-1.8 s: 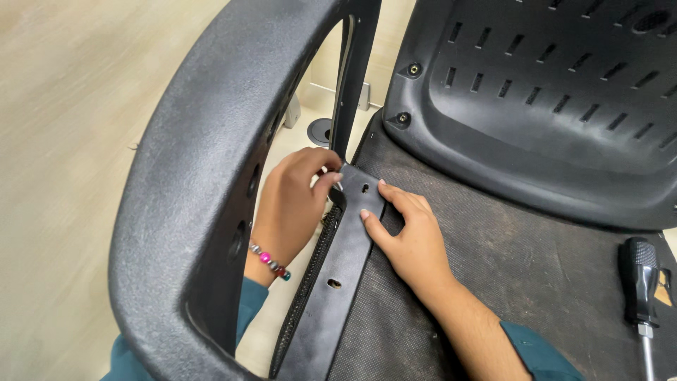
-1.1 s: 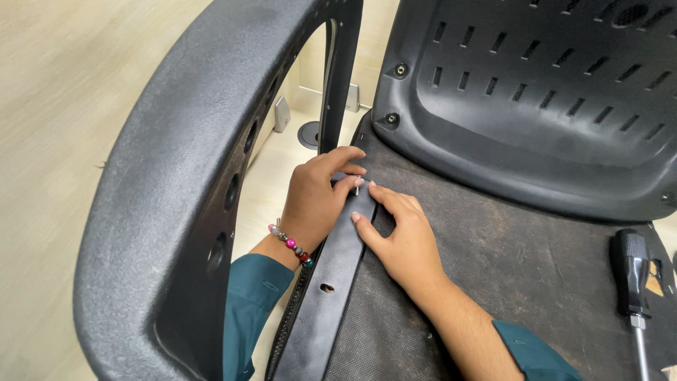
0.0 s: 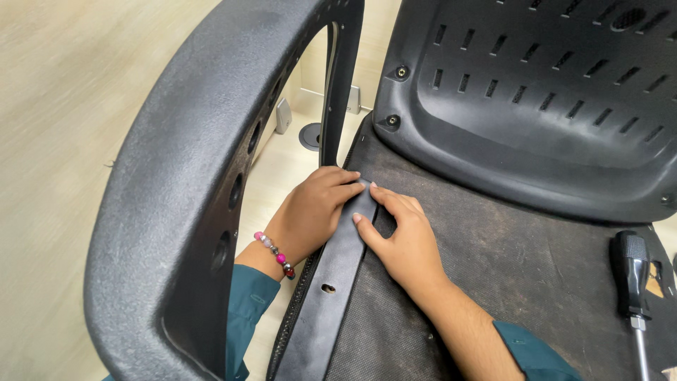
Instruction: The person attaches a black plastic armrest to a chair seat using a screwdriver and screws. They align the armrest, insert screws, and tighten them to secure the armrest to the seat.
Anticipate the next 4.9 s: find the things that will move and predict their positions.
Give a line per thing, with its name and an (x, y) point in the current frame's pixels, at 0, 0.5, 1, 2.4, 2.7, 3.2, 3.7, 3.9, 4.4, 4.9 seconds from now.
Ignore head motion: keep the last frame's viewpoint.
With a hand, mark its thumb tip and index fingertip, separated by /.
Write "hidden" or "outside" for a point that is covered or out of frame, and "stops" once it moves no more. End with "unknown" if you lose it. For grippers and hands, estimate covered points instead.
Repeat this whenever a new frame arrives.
black-handled screwdriver: (634, 294) (634, 294) (634, 294) (634, 294) (634, 294) (639, 293) (644, 292) (641, 299) (523, 191) (415, 118)
left hand: (341, 199)/(361, 183) (341, 201)/(358, 184) (346, 194)/(361, 183) (357, 209)/(333, 179) (360, 212)/(348, 176) (360, 209)/(348, 175) (364, 211)/(344, 176) (365, 214)/(331, 172) (369, 216)/(351, 185) (367, 220)/(352, 190)
right hand: (357, 221)/(372, 190) (357, 220)/(373, 190) (357, 221)/(373, 190) (361, 228)/(378, 190) (359, 229)/(373, 190) (565, 238)/(625, 216) (607, 291)/(676, 299) (633, 276)/(644, 291) (523, 178)/(509, 170) (386, 140)/(404, 106)

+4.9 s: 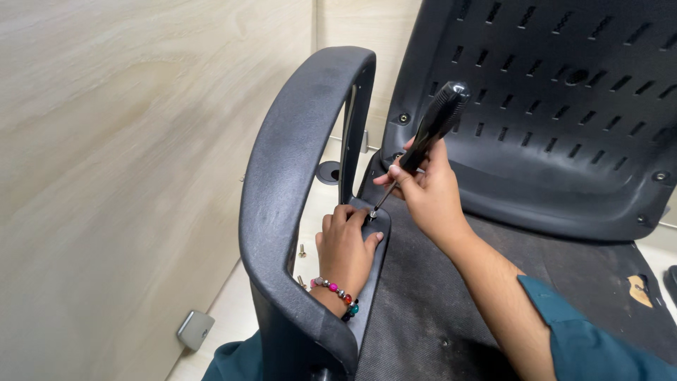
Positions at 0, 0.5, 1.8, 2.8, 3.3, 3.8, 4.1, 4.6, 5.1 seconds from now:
black-handled screwdriver: (419, 150) (415, 153) (401, 152) (403, 147) (380, 145) (390, 150) (381, 146) (417, 158) (384, 143)
left hand: (380, 237)/(366, 212) (379, 237)/(368, 213) (388, 214)/(376, 199) (381, 203)/(377, 200) (377, 201)/(377, 202) (374, 201)/(378, 203) (378, 199)/(378, 201) (387, 205)/(379, 198) (394, 217)/(377, 182)
right hand: (396, 168)/(409, 143) (393, 172)/(405, 146) (374, 165)/(390, 161) (374, 164)/(395, 153) (375, 171)/(371, 154) (362, 170)/(383, 158) (375, 171)/(363, 148) (390, 166)/(406, 158) (376, 165)/(373, 150)

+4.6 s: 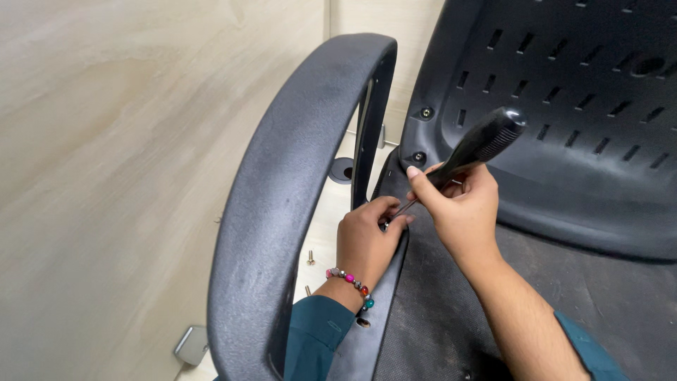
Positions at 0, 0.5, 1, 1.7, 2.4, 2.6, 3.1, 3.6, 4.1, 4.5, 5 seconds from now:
black-handled screwdriver: (450, 169) (410, 152) (425, 156) (422, 151) (425, 150) (425, 158) (415, 162) (406, 150) (434, 157) (414, 155) (412, 161)
left hand: (408, 216)/(399, 206) (416, 229)/(397, 188) (406, 212)/(401, 191) (407, 215)/(402, 207) (403, 213)/(397, 213) (399, 210)/(398, 212) (397, 210)/(399, 212) (392, 213)/(395, 204) (376, 209)/(389, 192) (381, 214)/(392, 195) (393, 211)/(398, 208)
right hand: (414, 174)/(433, 164) (399, 174)/(395, 155) (393, 166)/(417, 159) (399, 176)/(404, 158) (404, 172)/(406, 158) (394, 177)/(410, 163) (404, 186)/(389, 171) (382, 177)/(401, 163) (410, 161)/(403, 163) (394, 176)/(375, 162) (394, 169)/(390, 172)

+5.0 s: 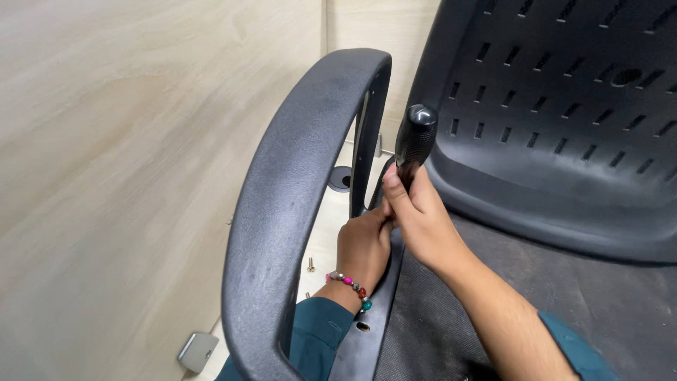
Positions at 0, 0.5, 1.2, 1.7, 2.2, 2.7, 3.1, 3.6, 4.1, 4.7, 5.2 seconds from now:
black-handled screwdriver: (407, 167) (404, 158) (411, 169) (412, 166) (403, 161) (390, 166) (409, 160) (404, 163) (408, 168) (416, 171) (403, 159)
right hand: (390, 175)/(387, 178) (396, 185)/(387, 171) (384, 181)/(400, 176) (381, 179)/(399, 178) (364, 162)/(390, 187) (363, 154)/(368, 185) (383, 167)/(389, 178) (372, 193)/(371, 203) (369, 166)/(384, 196) (388, 152)/(389, 188) (366, 180)/(348, 164)

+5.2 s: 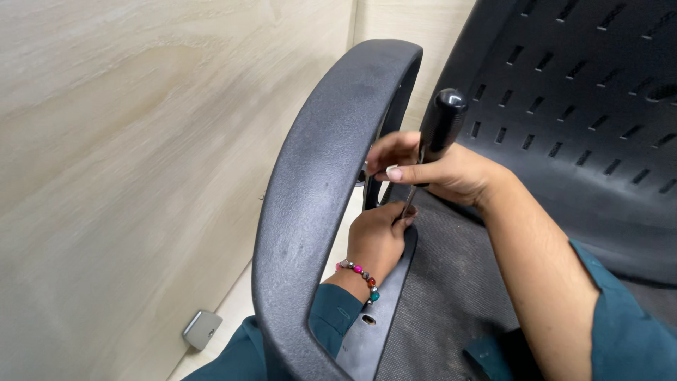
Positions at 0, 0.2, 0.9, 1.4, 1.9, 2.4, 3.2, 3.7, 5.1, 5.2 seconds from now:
black-handled screwdriver: (427, 157) (421, 159) (424, 158) (455, 161) (451, 187) (441, 184) (424, 173) (440, 162) (430, 164) (436, 160)
left hand: (408, 216)/(412, 214) (408, 218)/(413, 214) (401, 220)/(407, 210) (414, 233)/(407, 218) (407, 234)/(404, 219) (408, 238)/(405, 221) (405, 229)/(398, 220) (409, 221)/(402, 219) stops
right hand: (388, 175)/(370, 157) (382, 164)/(402, 186) (403, 140)/(402, 174) (426, 143)/(428, 173) (408, 173)/(420, 207) (412, 195)/(414, 189) (404, 192)/(400, 184) (413, 169)/(412, 172) (418, 181)/(407, 173) (418, 179)/(413, 170)

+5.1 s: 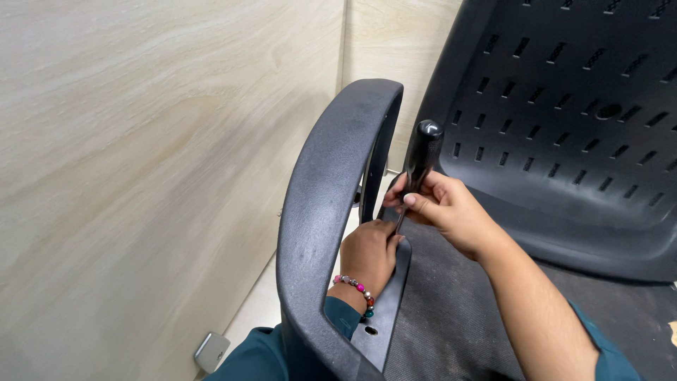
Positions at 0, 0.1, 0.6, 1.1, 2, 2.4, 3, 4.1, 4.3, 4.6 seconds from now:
black-handled screwdriver: (415, 178) (419, 174) (417, 184) (414, 176) (408, 189) (410, 178) (425, 181) (466, 263) stops
left hand: (401, 234)/(394, 231) (400, 234)/(394, 233) (401, 230)/(398, 232) (403, 232)/(396, 231) (399, 230)/(396, 231) (403, 229)/(396, 231) (403, 233)/(399, 230) (407, 235)/(407, 232) (406, 243)/(407, 233) (415, 273)/(415, 250)
right hand: (405, 194)/(395, 187) (405, 192)/(400, 184) (390, 193)/(405, 184) (405, 197)/(401, 182) (391, 201)/(388, 177) (395, 199)/(397, 180) (401, 188)/(420, 186) (461, 250)/(456, 268) stops

